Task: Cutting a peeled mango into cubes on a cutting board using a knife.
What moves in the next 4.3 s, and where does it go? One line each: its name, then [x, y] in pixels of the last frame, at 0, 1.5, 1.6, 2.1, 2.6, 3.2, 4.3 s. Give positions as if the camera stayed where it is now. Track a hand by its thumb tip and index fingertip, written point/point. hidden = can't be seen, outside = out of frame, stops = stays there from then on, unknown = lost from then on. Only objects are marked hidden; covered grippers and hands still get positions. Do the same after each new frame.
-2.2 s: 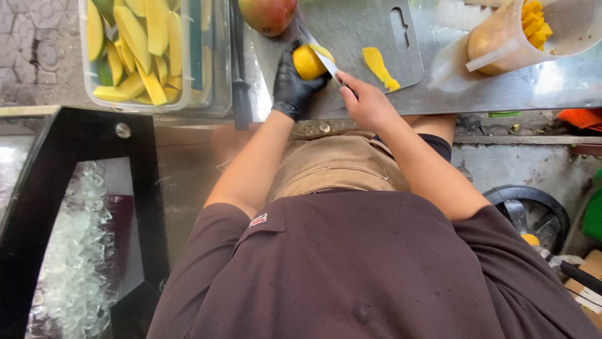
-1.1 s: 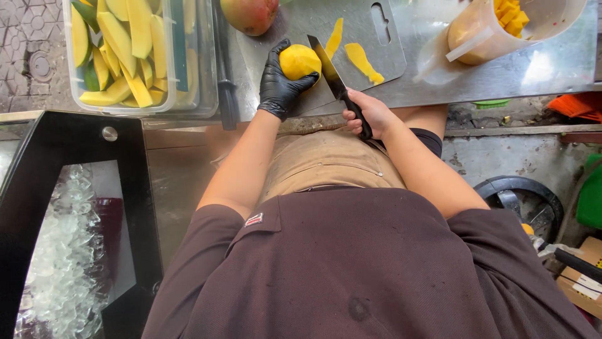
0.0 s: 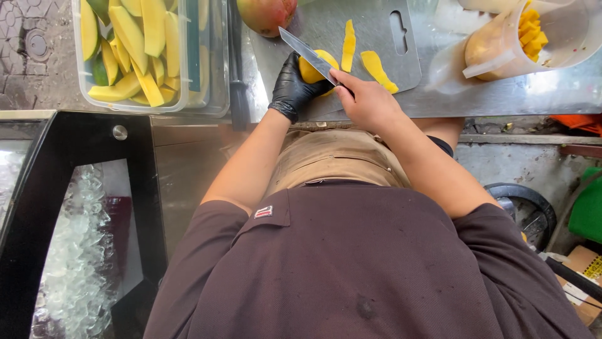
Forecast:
black-handled knife: [322, 66] [347, 74] [348, 81] [373, 86] [329, 71] [338, 67] [353, 97]
peeled yellow mango: [318, 68] [321, 68] [320, 68] [320, 69] [316, 68] [315, 67] [305, 62]
thin mango peel strip: hidden [337, 46] [352, 42] stops
left hand: [332, 73]/[318, 51] [336, 85]/[312, 47] [335, 84]/[310, 46] [326, 88]/[310, 38] [324, 70]/[315, 51] [330, 86]/[304, 48] [321, 72]/[294, 42]
right hand: [338, 90]/[332, 72] [357, 85]/[346, 75] [357, 90]/[345, 82] [374, 93]/[371, 77] [350, 94]/[343, 78] [351, 81]/[342, 70] [362, 105]/[351, 99]

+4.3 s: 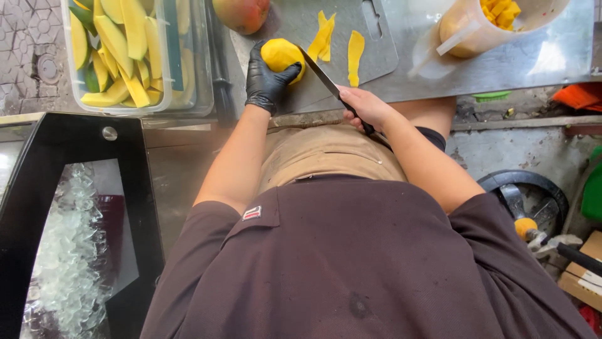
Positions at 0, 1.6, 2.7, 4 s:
black-handled knife: [331, 87] [425, 53] [384, 71] [320, 40]
peeled yellow mango: [282, 58] [310, 49] [292, 24] [310, 18]
left hand: [300, 67]/[270, 41] outside [295, 15]/outside [330, 38]/outside
right hand: [341, 94]/[330, 88] [440, 67]/[420, 91] [400, 79]/[384, 105] [342, 70]/[333, 47]

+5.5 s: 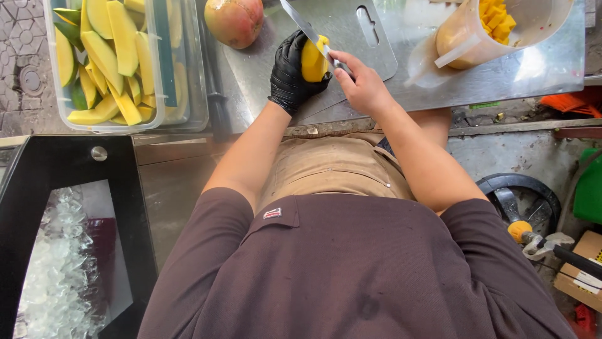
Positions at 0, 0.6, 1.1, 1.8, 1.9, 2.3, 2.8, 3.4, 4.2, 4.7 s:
black-handled knife: [318, 43] [336, 53] [353, 37] [377, 12] [357, 23] [318, 70] [316, 51] [303, 40] [312, 62] [304, 54]
peeled yellow mango: [315, 59] [318, 62] [317, 46] [315, 51] [313, 50] [308, 54] [307, 58] [305, 66] [316, 49] [309, 52]
curled mango trimming: hidden hidden hidden hidden hidden hidden [320, 48] [313, 54] [321, 66] [314, 63]
left hand: [326, 74]/[306, 33] [325, 76]/[307, 42] [336, 59]/[313, 24] [334, 72]/[309, 26] [331, 70]/[312, 26] [326, 69]/[305, 29] [322, 70]/[306, 30] [323, 73]/[295, 42] [326, 64]/[310, 27] [327, 69]/[305, 29]
right hand: [337, 73]/[333, 54] [338, 57]/[331, 35] unknown

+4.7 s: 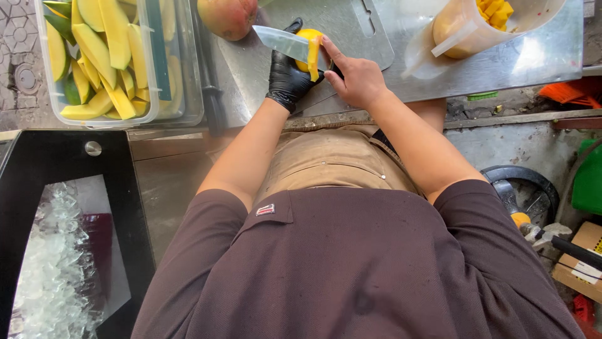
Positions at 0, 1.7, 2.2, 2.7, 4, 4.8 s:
black-handled knife: [303, 50] hidden outside [298, 59] [304, 55] [314, 57]
peeled yellow mango: [309, 48] [286, 24] [267, 17] [256, 7] [271, 21] [283, 28]
left hand: [326, 65]/[304, 25] [235, 19]/outside [214, 12]/outside [209, 19]/outside [234, 20]/outside [281, 35]/outside

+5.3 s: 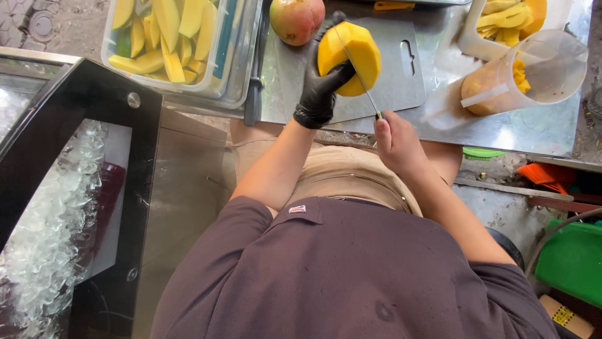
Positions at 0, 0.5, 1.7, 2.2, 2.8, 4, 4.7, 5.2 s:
black-handled knife: [366, 90] [363, 87] [353, 79] [352, 81] [345, 91] [349, 97] [348, 98] [388, 102]
peeled yellow mango: [349, 58] [342, 53] [339, 59] [339, 61] [329, 65] [336, 77] [317, 85] [335, 80]
mango cheek piece: hidden hidden hidden hidden hidden [359, 68] [375, 56] [375, 56]
left hand: [351, 60]/[342, 21] [343, 60]/[330, 15] [339, 66]/[328, 24] [338, 67]/[331, 27] [322, 67]/[322, 37] [329, 64]/[335, 61] [316, 81]/[303, 60] [326, 103]/[352, 45]
right hand: [377, 117]/[383, 126] [377, 112]/[381, 124] [363, 100]/[368, 111] [362, 101]/[363, 117] [359, 113]/[362, 127] [356, 94]/[354, 117] [355, 98]/[356, 120] [399, 106]/[391, 129]

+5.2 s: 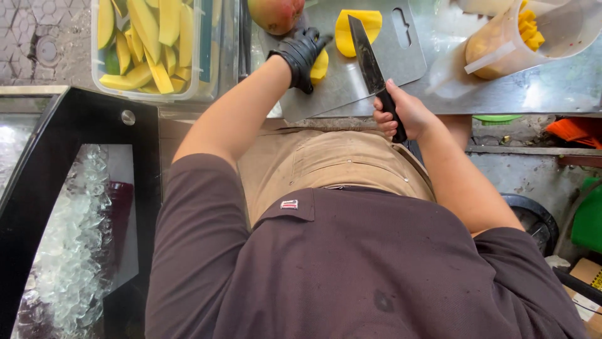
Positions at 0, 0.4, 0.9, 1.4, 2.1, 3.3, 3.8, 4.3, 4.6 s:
black-handled knife: [375, 80] [363, 80] [342, 79] [338, 73] [322, 61] [325, 59] [327, 75] [333, 84] [348, 70]
peeled yellow mango: [318, 65] [315, 46] [316, 40] [319, 41] [314, 37] [310, 40] [312, 60] [314, 69] [309, 71]
mango cheek piece: hidden hidden hidden hidden hidden hidden hidden [333, 58] [358, 45]
left hand: [312, 91]/[330, 25] [313, 40]/[319, 23] [280, 30]/[307, 11] [282, 35]/[311, 15] [274, 29]/[301, 6] [309, 39]/[306, 24] [305, 55]/[314, 43] [308, 52]/[320, 49] [302, 52]/[308, 58]
right hand: [387, 82]/[382, 108] [379, 97]/[369, 115] [362, 101]/[357, 119] [353, 95]/[359, 112] [340, 85]/[348, 94] [334, 66]/[341, 89] [337, 82]/[343, 102] [339, 81]/[343, 103] [357, 69]/[358, 91]

